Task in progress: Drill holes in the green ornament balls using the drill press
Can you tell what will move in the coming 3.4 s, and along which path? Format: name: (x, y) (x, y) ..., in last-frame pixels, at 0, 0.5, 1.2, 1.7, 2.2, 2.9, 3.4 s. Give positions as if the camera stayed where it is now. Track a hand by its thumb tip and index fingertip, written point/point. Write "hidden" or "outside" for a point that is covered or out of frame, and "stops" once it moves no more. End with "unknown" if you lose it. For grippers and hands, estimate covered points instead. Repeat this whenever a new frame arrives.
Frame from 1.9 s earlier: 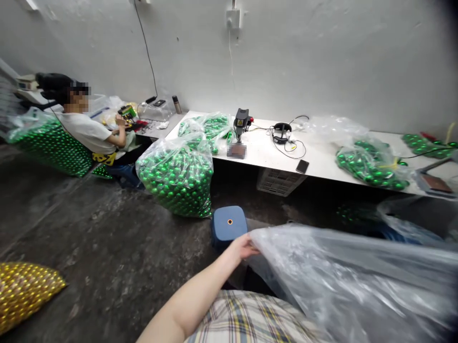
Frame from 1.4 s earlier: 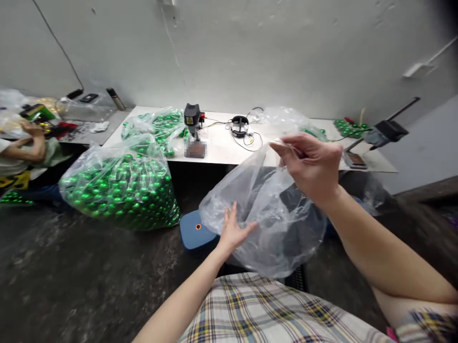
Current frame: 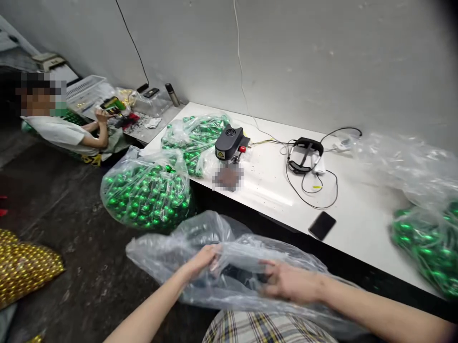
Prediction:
empty clear plastic bag: (229, 267) (215, 219) (212, 210) (219, 211) (216, 222) (216, 213) (218, 213)
left hand: (223, 246)/(220, 261) (200, 190)/(199, 199) (210, 178)/(207, 181) (211, 178)/(207, 177) (213, 177)/(210, 176) stops
right hand: (271, 292)/(261, 292) (244, 235)/(244, 222) (251, 198)/(250, 198) (253, 195)/(250, 195) unknown

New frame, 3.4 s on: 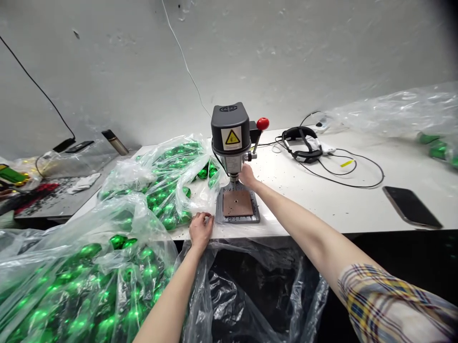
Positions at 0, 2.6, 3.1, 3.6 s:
left hand: (211, 217)/(210, 217) (217, 193)/(217, 194) (217, 189)/(216, 191) (217, 203)/(219, 196)

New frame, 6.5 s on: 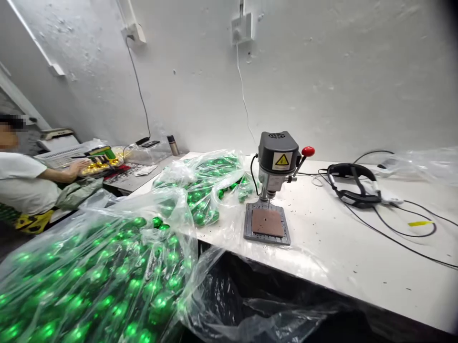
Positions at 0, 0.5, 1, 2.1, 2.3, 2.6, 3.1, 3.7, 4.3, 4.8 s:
smaller clear bag of green balls: (204, 184) (206, 185) (204, 183) (205, 171) (206, 173) (206, 180) (202, 175) (201, 182) stops

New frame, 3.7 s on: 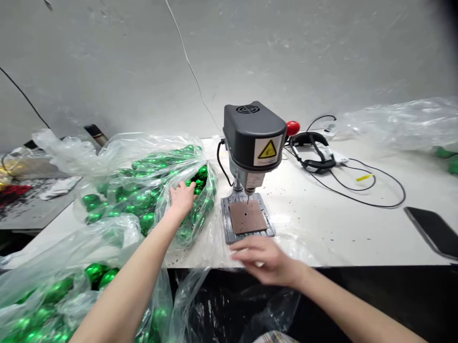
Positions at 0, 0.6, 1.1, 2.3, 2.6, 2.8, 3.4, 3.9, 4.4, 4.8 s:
small drill press with red-knobbed lever: (252, 160) (252, 160) (252, 160) (254, 153) (254, 153) (253, 152) (253, 153) (258, 153) (256, 152) (255, 154)
green ornament ball: hidden (233, 216) (234, 216) (248, 209) (246, 207) (246, 206) (248, 209) stops
left hand: (197, 194)/(194, 185) (226, 212)/(228, 210) (230, 213)/(230, 209) (254, 213)/(247, 200) (250, 209)/(243, 198) (251, 211)/(244, 199) (257, 213)/(244, 203) stops
right hand: (244, 258)/(231, 260) (289, 106)/(278, 127) (278, 95)/(279, 117) (275, 98)/(283, 114) (276, 99)/(283, 114) (275, 99)/(283, 114) (278, 93)/(291, 120) (293, 122)/(310, 152) (299, 171)/(314, 192) (295, 180)/(312, 197)

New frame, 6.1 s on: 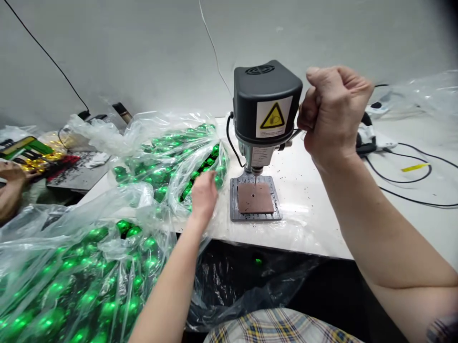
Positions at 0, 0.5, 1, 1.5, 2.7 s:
green ornament ball: hidden (204, 163) (234, 189) (234, 190) (248, 186)
left hand: (213, 182)/(218, 177) (211, 167)/(204, 155) (236, 190)/(232, 181) (224, 181)/(229, 180) (251, 188)/(243, 177)
right hand: (311, 74)/(322, 104) (309, 73)/(320, 108) (310, 62)/(324, 105) (319, 47)/(325, 103) (312, 55)/(327, 104)

